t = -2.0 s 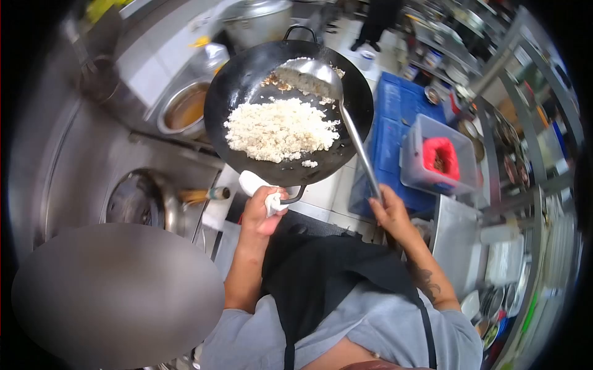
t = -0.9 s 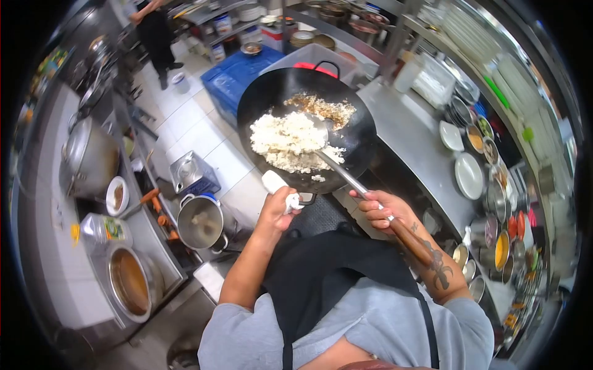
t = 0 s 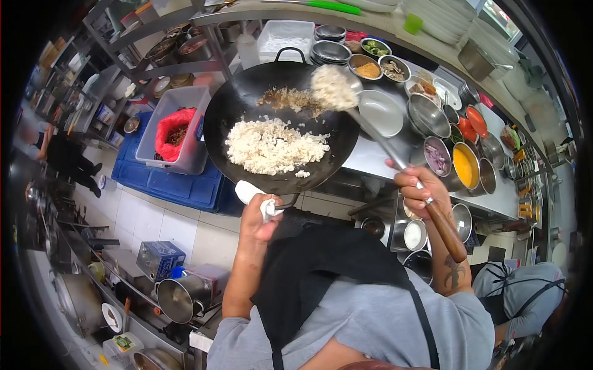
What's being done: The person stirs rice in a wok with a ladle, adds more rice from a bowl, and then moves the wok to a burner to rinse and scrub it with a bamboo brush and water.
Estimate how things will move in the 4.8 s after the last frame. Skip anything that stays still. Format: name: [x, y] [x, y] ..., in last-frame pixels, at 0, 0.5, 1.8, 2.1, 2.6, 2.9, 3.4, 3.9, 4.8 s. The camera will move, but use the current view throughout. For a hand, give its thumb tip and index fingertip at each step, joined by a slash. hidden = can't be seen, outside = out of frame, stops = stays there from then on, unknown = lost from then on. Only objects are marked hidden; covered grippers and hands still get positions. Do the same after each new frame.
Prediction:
black wok: [282, 128] [285, 125] [291, 129] [276, 138] [252, 166] [246, 142] [281, 186] [287, 163] [275, 159]
metal ladle with wooden handle: [382, 143] [400, 143] [385, 130] [321, 154] [330, 150] [329, 164] [331, 214] [389, 177] [415, 142]
white cloth: [258, 200] [258, 198] [268, 204] [263, 218] [239, 231] [263, 247] [263, 254] [261, 241] [258, 248]
left hand: [267, 196]/[270, 195] [265, 191]/[269, 193] [275, 198]/[279, 200] [271, 209]/[272, 212] [247, 222]/[251, 223] [274, 241]/[272, 236] [272, 250]/[274, 250] [271, 236]/[273, 238] [263, 240]/[268, 242]
right hand: [410, 170]/[393, 164] [406, 163]/[411, 153] [395, 185]/[399, 167] [364, 222]/[365, 199] [359, 224]/[355, 204] [343, 226]/[338, 222] [354, 263]/[340, 261] [421, 211]/[399, 206] [427, 161]/[429, 145]

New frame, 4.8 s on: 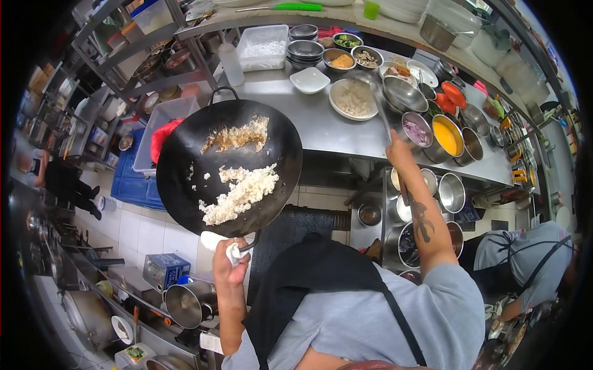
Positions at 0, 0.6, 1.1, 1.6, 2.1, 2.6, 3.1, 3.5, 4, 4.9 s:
black wok: [230, 167] [230, 168] [230, 169] [229, 170] [223, 173] [214, 175] [207, 179] [187, 191] stops
metal ladle with wooden handle: [385, 128] [387, 122] [391, 120] [274, 176] [257, 194] [257, 194] [257, 194] [257, 194] [267, 179] [294, 161]
white cloth: [224, 246] [222, 245] [225, 240] [222, 246] [223, 250] [206, 248] [208, 256] [209, 253] [208, 254] [203, 260]
left hand: [228, 238]/[232, 240] [230, 240]/[232, 241] [230, 232]/[232, 234] [228, 240]/[232, 240] [228, 242]/[236, 242] [225, 246]/[230, 246] [217, 247]/[219, 248] [213, 245]/[216, 247] [211, 247]/[214, 247] [204, 253]/[208, 254]
right hand: [391, 146]/[393, 130] [405, 149]/[401, 131] [400, 161]/[403, 142] [297, 223]/[286, 200] outside/[182, 358] [217, 356]/[179, 327] [215, 338]/[202, 330] [268, 272]/[266, 241] [274, 260]/[265, 246] [327, 210]/[318, 191]

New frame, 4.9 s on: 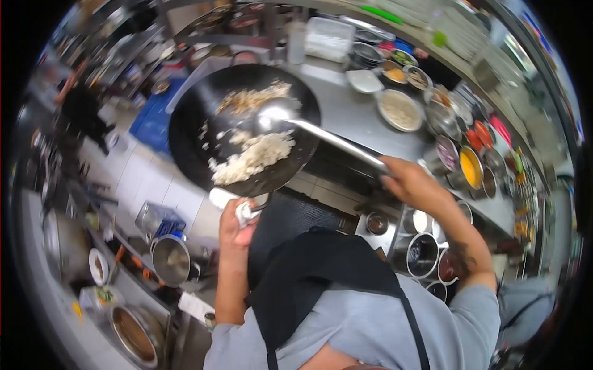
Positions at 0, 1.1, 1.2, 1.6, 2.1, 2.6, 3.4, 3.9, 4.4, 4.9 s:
black wok: [245, 130] [224, 137] [225, 138] [231, 141] [230, 139] [238, 145] [249, 149] [253, 143] [243, 130] [254, 136]
metal ladle with wooden handle: [341, 143] [336, 153] [335, 171] [309, 135] [339, 152] [315, 136] [309, 198] [307, 162] [321, 155] [330, 145]
white cloth: [235, 205] [229, 209] [231, 210] [235, 211] [233, 210] [236, 208] [245, 211] [239, 210] [236, 199] [243, 182]
left hand: [239, 198]/[243, 200] [234, 201]/[237, 201] [236, 203]/[240, 202] [240, 204]/[243, 206] [238, 203]/[241, 203] [242, 199]/[243, 200] [251, 203]/[252, 204] [248, 205]/[251, 206] [242, 192]/[246, 193] [249, 174]/[251, 175]
right hand: [387, 180]/[383, 162] [382, 180]/[372, 167] [380, 187]/[368, 175] [343, 175]/[340, 163] [382, 175]/[374, 158] [345, 183]/[339, 167] [319, 211]/[309, 215] [343, 211]/[334, 184] [357, 192]/[347, 169] [344, 190]/[337, 174]

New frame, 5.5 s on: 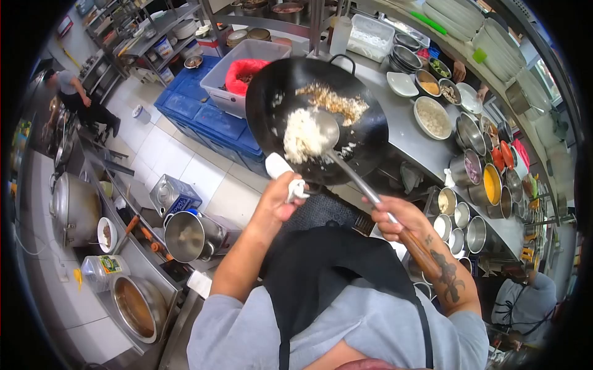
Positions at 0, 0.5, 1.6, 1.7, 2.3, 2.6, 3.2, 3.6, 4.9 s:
black wok: [317, 121] [332, 117] [344, 94] [343, 95] [347, 95] [345, 98] [331, 110] [329, 146] [375, 119]
metal ladle with wooden handle: [358, 181] [375, 176] [427, 107] [429, 108] [426, 103] [401, 127] [381, 127] [407, 153] [464, 154]
white cloth: [287, 178] [298, 178] [324, 157] [322, 156] [317, 151] [313, 159] [303, 164] [291, 211] [334, 173]
left hand: [297, 173]/[298, 172] [306, 173]/[309, 177] [328, 150]/[332, 152] [327, 150]/[331, 151] [323, 146]/[325, 145] [320, 153]/[322, 153] [306, 172]/[310, 170] [300, 207]/[305, 211] [342, 171]/[343, 173]
right hand: [380, 202]/[368, 199] [398, 203]/[384, 196] [433, 132]/[435, 118] [435, 132]/[437, 119] [439, 148]/[441, 128] [435, 170]/[428, 147] [407, 185]/[409, 165] [424, 211]/[428, 187] [459, 189]/[462, 175]

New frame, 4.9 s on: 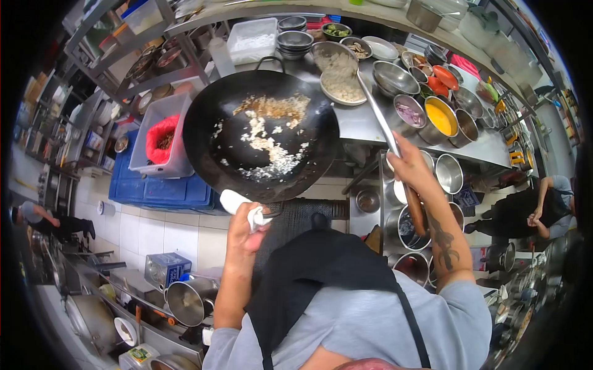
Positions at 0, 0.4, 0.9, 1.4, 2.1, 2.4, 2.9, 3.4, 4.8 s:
black wok: [261, 136] [266, 113] [274, 87] [276, 68] [278, 59] [280, 57] [278, 51] [259, 93] [171, 276]
metal ladle with wooden handle: [378, 113] [380, 90] [328, 77] [333, 75] [371, 80] [358, 77] [388, 76] [343, 76] [163, 196]
white cloth: [246, 209] [259, 177] [265, 146] [268, 124] [274, 111] [276, 110] [274, 101] [258, 147] [214, 262]
left hand: [254, 203]/[256, 204] [262, 173]/[267, 173] [270, 140]/[273, 142] [277, 120]/[277, 122] [281, 107]/[281, 108] [283, 105]/[282, 106] [278, 95]/[278, 96] [259, 143]/[261, 144] [210, 259]/[211, 258]
right hand: [390, 154]/[389, 135] [397, 125]/[397, 108] [361, 110]/[354, 92] [375, 100]/[364, 84] [409, 102]/[398, 85] [395, 100]/[385, 84] [427, 98]/[418, 84] [394, 100]/[382, 85] [188, 171]/[184, 181]

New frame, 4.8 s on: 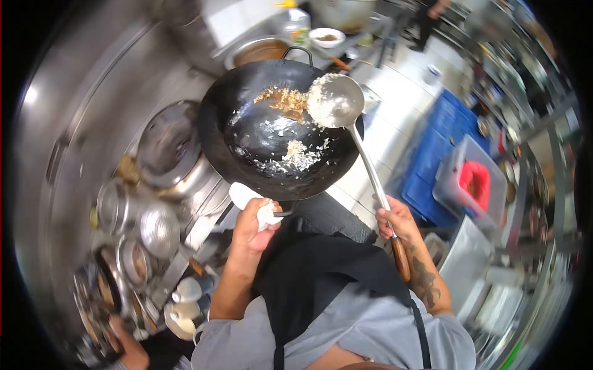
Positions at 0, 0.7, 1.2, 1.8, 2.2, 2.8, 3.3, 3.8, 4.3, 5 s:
black wok: [281, 129] [265, 141] [236, 129] stops
metal ladle with wooden handle: [368, 165] [391, 135] [325, 131] [162, 146] [144, 179] [160, 110] [129, 195] [139, 250] [288, 159] [273, 58]
white cloth: [257, 205] [313, 216] [286, 192] [327, 264] [313, 259] [301, 251] [298, 262] [303, 262] stops
left hand: [265, 199]/[267, 199] [327, 204]/[329, 209] [290, 182]/[294, 183] [342, 263]/[318, 265] [329, 266]/[303, 272] [311, 260]/[294, 265] [315, 262]/[290, 268] [480, 349]/[494, 338] [523, 293]/[533, 277] [325, 174]/[321, 181]
right hand: [379, 211]/[373, 198] [439, 193]/[425, 180] [374, 147]/[361, 134] [194, 150]/[193, 152] [136, 184]/[139, 178] [206, 119]/[206, 116] [159, 202]/[162, 201] [136, 235]/[138, 235] [326, 132]/[308, 154] [338, 92]/[316, 77]

